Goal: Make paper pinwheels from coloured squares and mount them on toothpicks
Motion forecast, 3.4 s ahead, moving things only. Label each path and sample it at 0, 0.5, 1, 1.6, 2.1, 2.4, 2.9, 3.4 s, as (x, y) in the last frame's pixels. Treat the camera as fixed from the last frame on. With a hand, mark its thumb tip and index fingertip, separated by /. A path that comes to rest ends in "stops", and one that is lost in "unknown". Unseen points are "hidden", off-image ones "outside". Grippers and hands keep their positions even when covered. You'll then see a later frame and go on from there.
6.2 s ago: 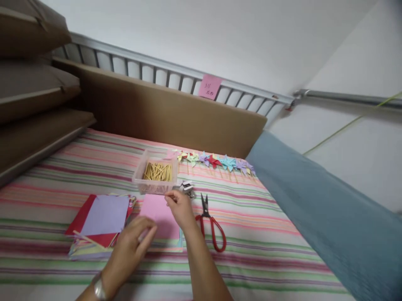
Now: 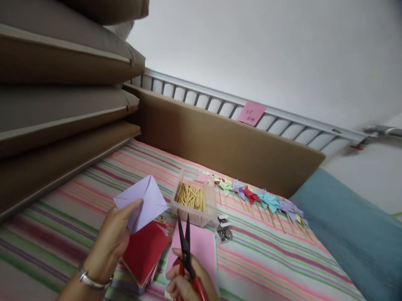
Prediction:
lavender paper square: (143, 201) (173, 236) (190, 240) (196, 236) (172, 212) (155, 205) (162, 208) (166, 212)
red-handled scissors: (187, 263) (211, 264) (219, 261) (225, 261) (212, 268) (186, 284) (186, 287) (186, 282)
left hand: (147, 202)/(145, 195) (178, 236)/(172, 228) unknown
right hand: (177, 273)/(172, 250) (193, 264)/(196, 244) (204, 261)/(208, 244) (210, 254)/(213, 238) (196, 258)/(199, 245) (182, 292)/(170, 286) (177, 287)/(170, 284) (179, 281)/(172, 281)

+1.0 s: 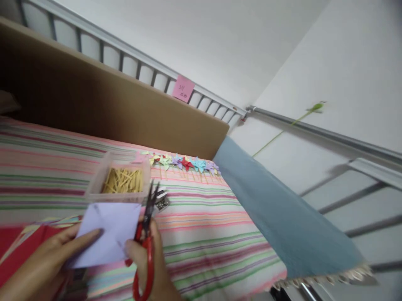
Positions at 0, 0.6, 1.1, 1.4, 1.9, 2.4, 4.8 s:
lavender paper square: (109, 233) (116, 226) (73, 213) (30, 216) (47, 216) (58, 218) (106, 247)
red-handled scissors: (145, 237) (151, 233) (136, 247) (97, 285) (98, 288) (98, 283) (145, 242)
right hand: (127, 246)/(134, 226) (134, 235)/(141, 217) (115, 249)/(123, 233) outside/(78, 300) outside/(80, 297) (79, 293)/(82, 292) (128, 255)/(129, 231)

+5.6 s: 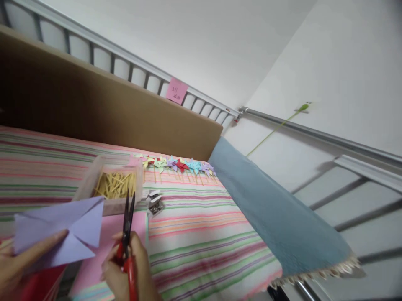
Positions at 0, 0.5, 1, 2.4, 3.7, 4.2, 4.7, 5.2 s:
lavender paper square: (36, 247) outside (11, 241) hidden hidden (123, 238) (49, 226) (14, 235)
red-handled scissors: (127, 251) outside outside hidden hidden (155, 236) (119, 262) (92, 296)
right hand: (103, 264)/(114, 238) outside outside unknown

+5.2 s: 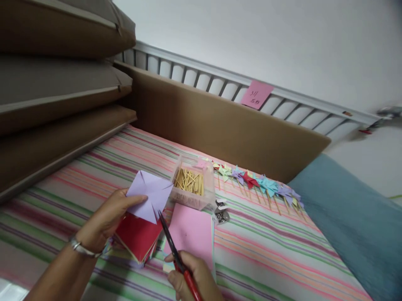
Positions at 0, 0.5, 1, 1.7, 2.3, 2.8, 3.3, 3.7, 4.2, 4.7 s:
lavender paper square: (150, 196) (156, 201) (158, 203) (157, 201) (171, 232) (192, 233) (169, 217) (151, 205) stops
red-handled scissors: (180, 264) (180, 267) (182, 266) (180, 265) (218, 247) (230, 248) (200, 249) (182, 265) (180, 268) (179, 267)
left hand: (151, 199)/(153, 199) (157, 203)/(159, 206) (159, 205)/(161, 207) (157, 204)/(160, 207) (170, 232)/(173, 230) (193, 227)/(197, 220) unknown
right hand: (167, 275)/(166, 263) (167, 275)/(166, 260) (165, 272)/(165, 262) (164, 273)/(165, 262) (202, 244)/(207, 222) (213, 239)/(219, 224) (184, 251)/(186, 230) (167, 276)/(166, 254) (167, 281)/(167, 259) (166, 280)/(167, 260)

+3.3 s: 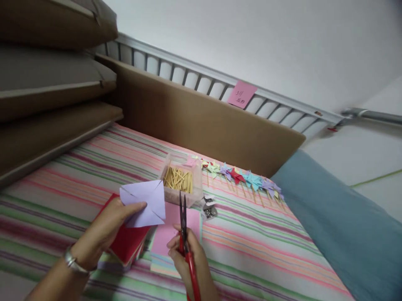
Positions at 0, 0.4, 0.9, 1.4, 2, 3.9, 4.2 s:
lavender paper square: (154, 216) (135, 205) (137, 208) (136, 207) (137, 210) (127, 197) (139, 196)
red-handled scissors: (185, 245) (166, 263) (164, 266) (163, 265) (163, 266) (241, 260) (241, 280)
right hand: (170, 249)/(173, 228) (152, 276)/(152, 254) (151, 281)/(153, 259) (151, 280)/(153, 260) (151, 279)/(153, 260) (244, 272)/(243, 257) (195, 247)/(191, 239)

